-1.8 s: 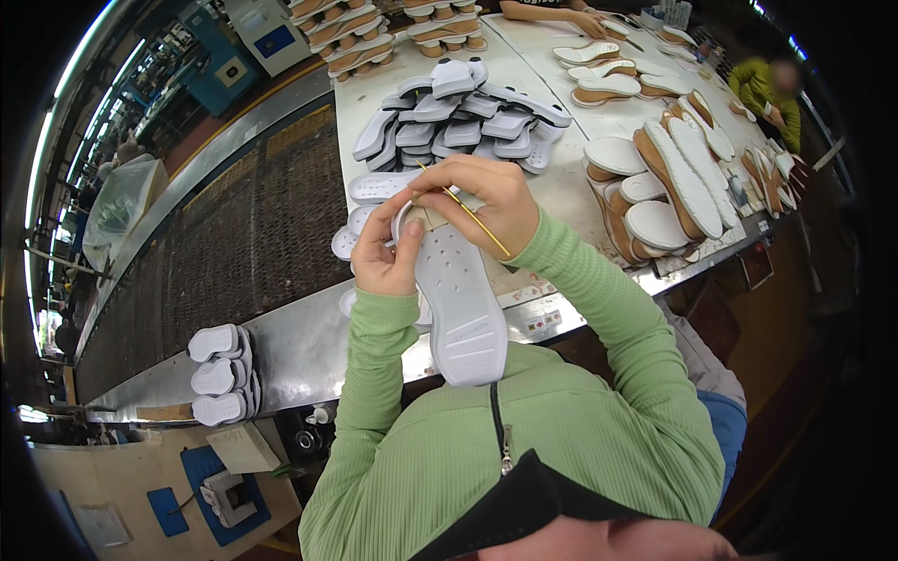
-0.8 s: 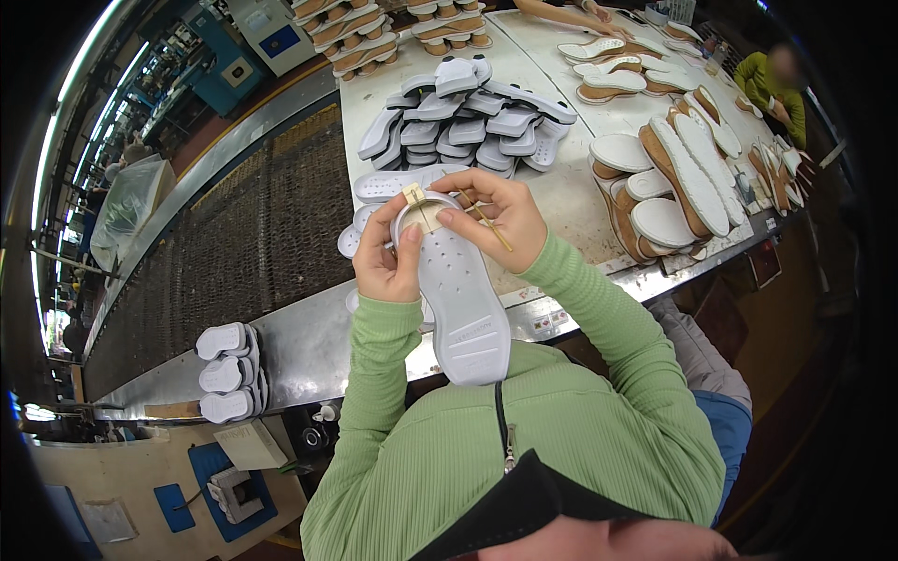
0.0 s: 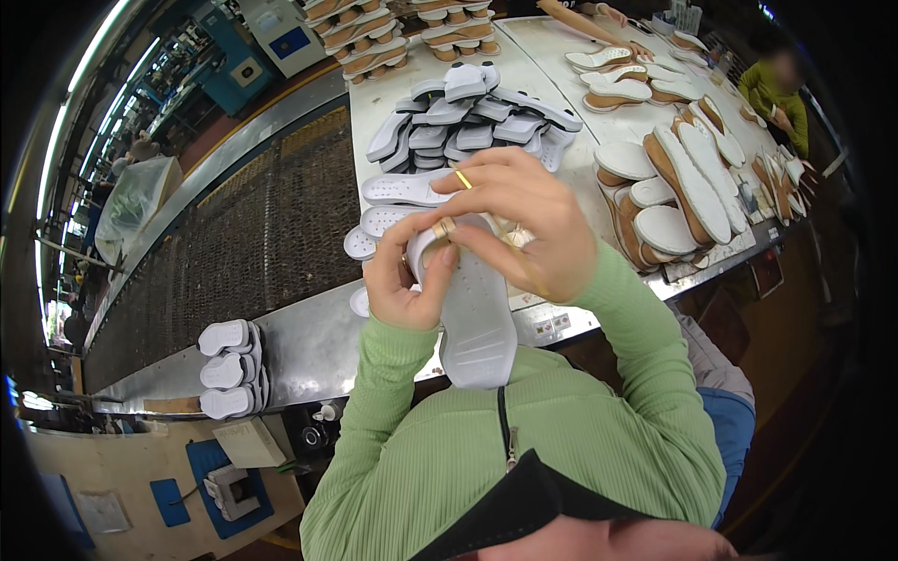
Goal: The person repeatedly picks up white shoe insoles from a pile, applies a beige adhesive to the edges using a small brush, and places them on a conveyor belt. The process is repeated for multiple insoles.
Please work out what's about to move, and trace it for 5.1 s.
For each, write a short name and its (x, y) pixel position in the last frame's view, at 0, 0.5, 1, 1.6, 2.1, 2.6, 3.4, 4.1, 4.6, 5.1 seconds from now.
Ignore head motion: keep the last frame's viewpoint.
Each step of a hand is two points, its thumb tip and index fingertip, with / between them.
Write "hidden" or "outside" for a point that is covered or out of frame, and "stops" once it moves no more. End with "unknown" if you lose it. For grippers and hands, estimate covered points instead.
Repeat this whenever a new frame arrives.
thin yellow brush: (469, 187) (535, 215) (487, 183) (519, 288) (585, 266) (602, 243) (563, 229) (495, 217) stops
small beige template: (443, 231) (465, 267) (463, 277) (481, 281) (498, 285) (542, 248) (489, 239) (444, 218) (432, 212) (433, 214)
white shoe sole: (471, 302) (469, 316) (464, 327) (452, 316) (407, 257) (408, 192) stops
white shoe sole: (361, 302) (361, 302) (361, 302) (361, 302) (361, 302) (361, 302) (436, 276) (470, 298) stops
left hand: (451, 251)/(431, 210) (465, 289)/(450, 247) (465, 287)/(454, 251) (464, 280)/(424, 224) (352, 200)/(345, 186) (355, 275)/(321, 279) (380, 212)/(370, 194) (443, 221)/(440, 193) (426, 225)/(416, 199) (428, 233)/(418, 203)
right hand: (467, 226)/(448, 200) (481, 243)/(469, 230) (460, 260)/(474, 246) (465, 284)/(451, 263) (528, 283)/(524, 260) (544, 254)/(543, 222) (517, 234)/(510, 212) (460, 211)/(448, 197) (456, 220)/(449, 189) (457, 224)/(448, 194)

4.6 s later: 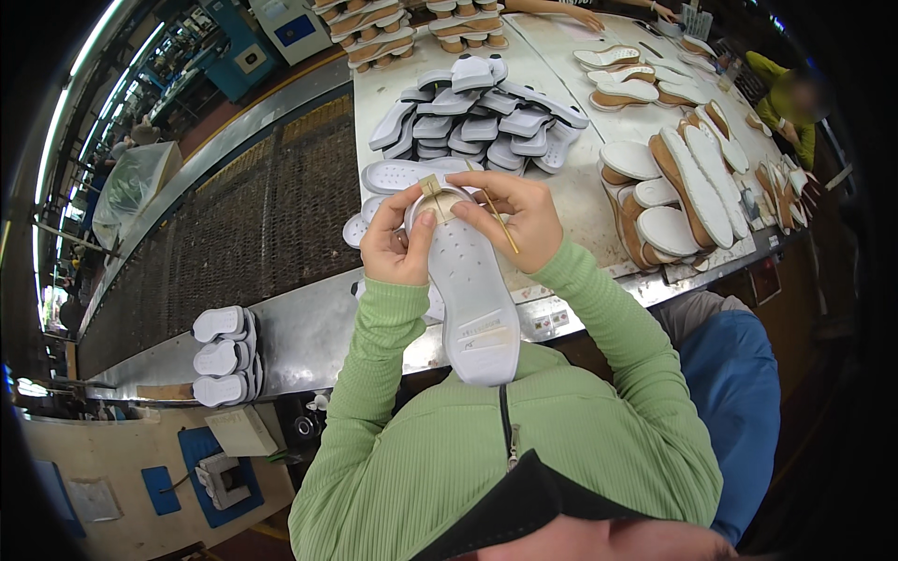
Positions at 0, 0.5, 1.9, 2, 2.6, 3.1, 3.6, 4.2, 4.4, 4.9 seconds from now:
thin yellow brush: (494, 210) (495, 211) (519, 167) (515, 169) (552, 233) (613, 225) (602, 231) (594, 227) (592, 228) (568, 218)
small beige template: (436, 201) (438, 203) (479, 270) (480, 269) (467, 248) (521, 208) (544, 196) (549, 195) (527, 212) (494, 225)
white shoe sole: (470, 285) (471, 285) (484, 314) (483, 313) (479, 302) (412, 266) (425, 178) stops
white shoe sole: (434, 303) (434, 303) (434, 303) (434, 303) (434, 303) (434, 303) (434, 303) (464, 276) (523, 241) (511, 274)
left hand: (429, 214)/(421, 187) (432, 222)/(422, 191) (472, 281)/(465, 246) (470, 281)/(465, 245) (469, 269)/(444, 225) (332, 198)/(327, 195) (395, 264)/(371, 236) (441, 258)/(419, 215) (419, 190)/(390, 147) (468, 242)/(451, 173)
right hand: (461, 209)/(454, 178) (462, 214)/(454, 183) (481, 243)/(489, 230) (478, 246)/(489, 232) (494, 236)/(479, 206) (555, 211)/(554, 181) (555, 210)/(557, 185) (551, 214)/(552, 189) (548, 218)/(548, 195) (524, 210)/(518, 190)

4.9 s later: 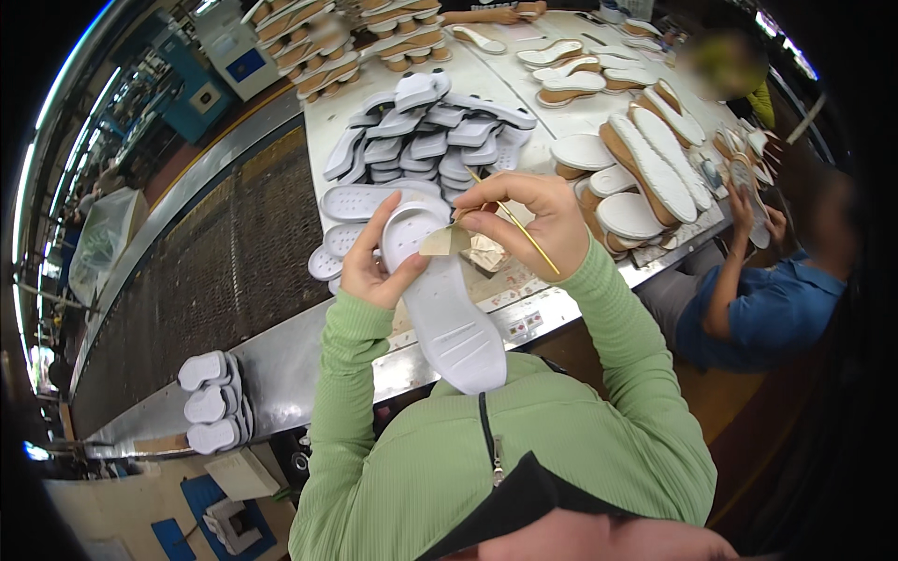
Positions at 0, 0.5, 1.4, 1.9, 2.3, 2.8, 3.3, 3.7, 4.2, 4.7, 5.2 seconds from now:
thin yellow brush: (516, 224) (439, 232) (445, 235) (446, 239) (443, 241) (539, 231) (485, 189) (453, 227) (553, 372) (568, 292) (572, 271)
small beige template: (443, 243) (408, 228) (392, 228) (386, 230) (393, 240) (441, 286) (446, 293) (445, 294) (429, 322) (486, 310) (502, 290)
white shoe sole: (442, 297) (430, 315) (429, 309) (429, 312) (428, 322) (438, 336) (446, 339) (446, 339) (439, 314) (384, 234) (385, 181)
left hand: (425, 262)/(399, 196) (416, 259)/(392, 204) (391, 248)/(376, 213) (396, 249)/(377, 216) (412, 259)/(387, 215) (436, 304)/(426, 264) (437, 309)/(427, 266) (434, 306)/(423, 265) (441, 296)/(398, 247) (308, 209)/(292, 198) (351, 307)/(325, 307)
right hand: (471, 223)/(463, 205) (406, 227)/(394, 214) (412, 235)/(407, 206) (411, 238)/(405, 209) (419, 238)/(401, 217) (470, 259)/(441, 235) (436, 275)/(442, 258) (430, 277)/(435, 259) (459, 336)/(439, 331) (514, 305)/(515, 282) (527, 274)/(527, 256)

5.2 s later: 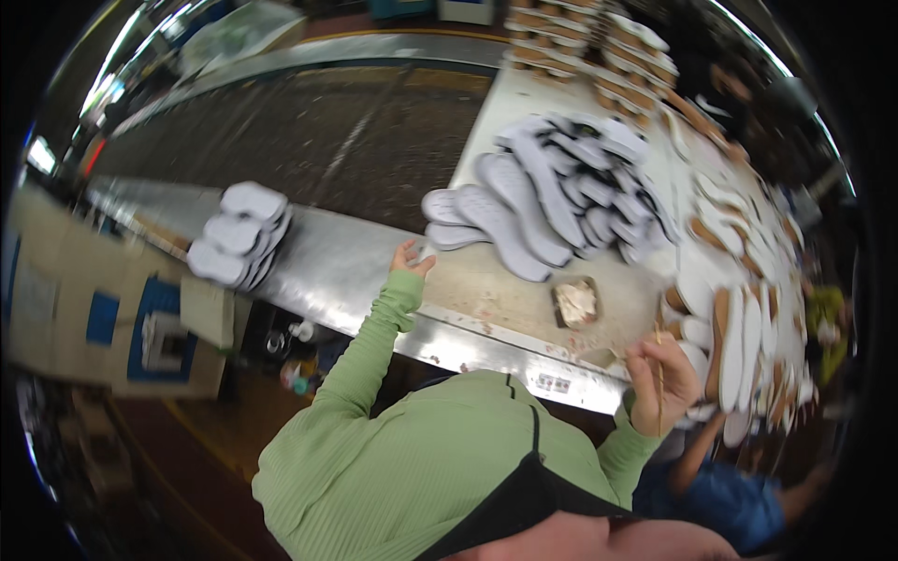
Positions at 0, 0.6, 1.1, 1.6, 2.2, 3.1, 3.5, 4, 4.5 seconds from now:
thin yellow brush: (659, 383) (622, 328) (600, 296) (613, 299) (622, 336) (631, 322) (637, 329) (631, 320) (615, 306)
small beige template: (603, 356) (558, 305) (544, 278) (561, 282) (577, 303) (574, 294) (589, 300) (586, 297) (559, 290)
stack of white soles: (217, 264) (217, 264) (219, 264) (232, 225) (222, 231) (375, 285) (349, 314) stops
stack of white soles: (233, 233) (233, 233) (233, 233) (233, 233) (240, 241) (381, 304) (380, 302) (380, 302) hidden
stack of white soles: (254, 201) (254, 201) (254, 201) (254, 201) (254, 201) (254, 201) (255, 205) (272, 216) (374, 282)
left hand: (433, 257)/(409, 238) (240, 279)/(231, 292) (222, 275)/(225, 280) (236, 238)/(235, 251) (225, 242)/(234, 239) (359, 286)/(343, 268) (265, 213)/(243, 226) (269, 235)/(262, 233) (359, 318)/(343, 293)
right hand: (628, 359)/(642, 347) (586, 299)/(593, 282) (572, 274)/(579, 257) (585, 276)/(593, 262) (597, 303)/(607, 287) (603, 296)/(612, 281) (615, 300)/(625, 286) (607, 295)/(616, 280) (586, 286)/(593, 268)

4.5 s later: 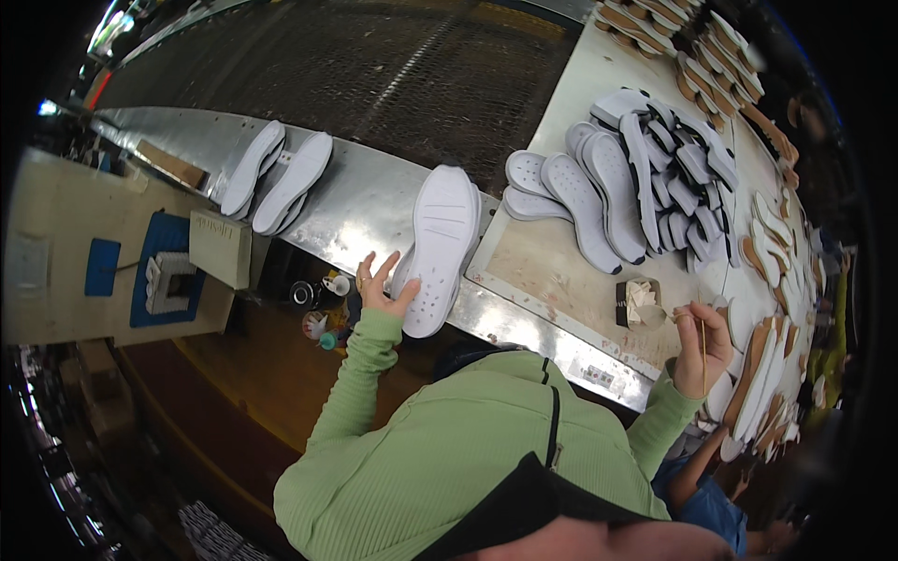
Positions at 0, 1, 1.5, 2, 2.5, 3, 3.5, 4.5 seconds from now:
thin yellow brush: (703, 351) (699, 340) (693, 321) (689, 327) (687, 330) (695, 354) (703, 381) (728, 379)
small beige template: (655, 316) (651, 308) (642, 294) (639, 295) (639, 295) (651, 320) (673, 350) (699, 354)
stack of white soles: (292, 184) (304, 188) (390, 235) (389, 245) (389, 245) (389, 245) (389, 245) hidden
stack of white soles: (253, 167) (253, 167) (253, 167) (255, 170) (259, 163) (371, 232) (385, 248) (385, 248)
white shoe sole: (441, 250) (438, 249) (438, 249) (438, 249) (438, 249) (438, 249) (437, 248) (633, 347)
left hand: (414, 284)/(396, 253) (276, 232)/(271, 235) (356, 272)/(335, 270) (235, 209)/(250, 211) (244, 190)/(246, 195) (336, 277)/(325, 266) (436, 315)/(396, 273) (684, 273)/(694, 253)
right hand: (683, 321)/(693, 305) (680, 312)/(689, 298) (670, 295)/(679, 277) (669, 296)/(677, 282) (666, 300)/(675, 284) (674, 322)/(681, 305) (687, 353)/(701, 331) (714, 357)/(727, 344)

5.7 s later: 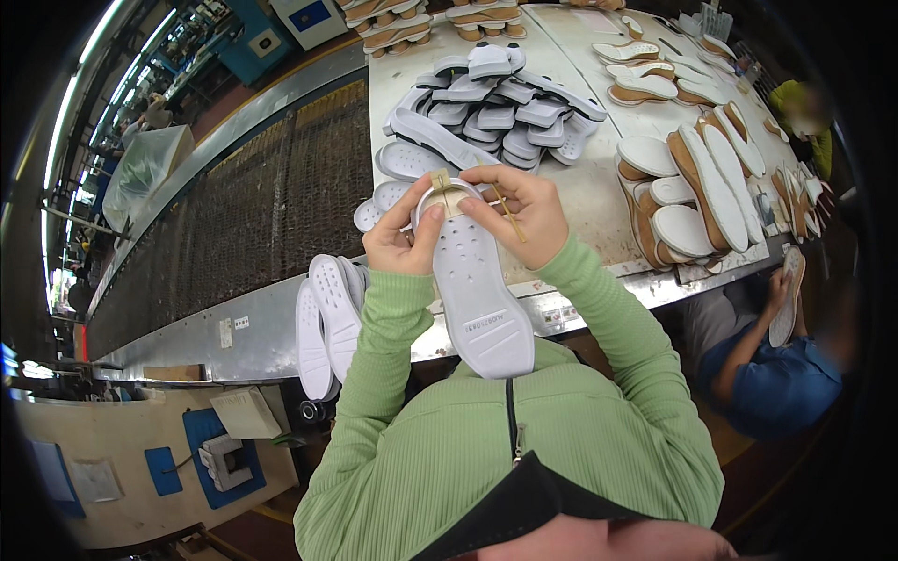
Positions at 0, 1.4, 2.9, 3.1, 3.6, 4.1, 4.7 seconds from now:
thin yellow brush: (507, 212) (596, 237) (595, 266) (590, 262) (608, 246) (565, 255) (559, 210)
small beige template: (446, 194) (474, 256) (503, 265) (504, 266) (541, 250) (489, 268) (482, 216)
white shoe sole: (474, 280) (483, 312) (439, 273) (431, 178) (423, 131) stops
white shoe sole: (337, 314) (337, 314) (337, 314) (337, 314) (344, 310) (342, 307) (467, 259)
left hand: (439, 210)/(426, 176) (475, 276)/(459, 233) (392, 198)/(385, 184) (349, 145)/(343, 137) (353, 285)/(312, 271) (352, 277)/(300, 269) (448, 202)/(416, 149)
right hand: (469, 205)/(465, 177) (525, 229)/(490, 191) (537, 268)/(537, 244) (536, 262)/(535, 235) (558, 244)/(559, 221) (519, 259)/(510, 235) (513, 204)/(505, 186)

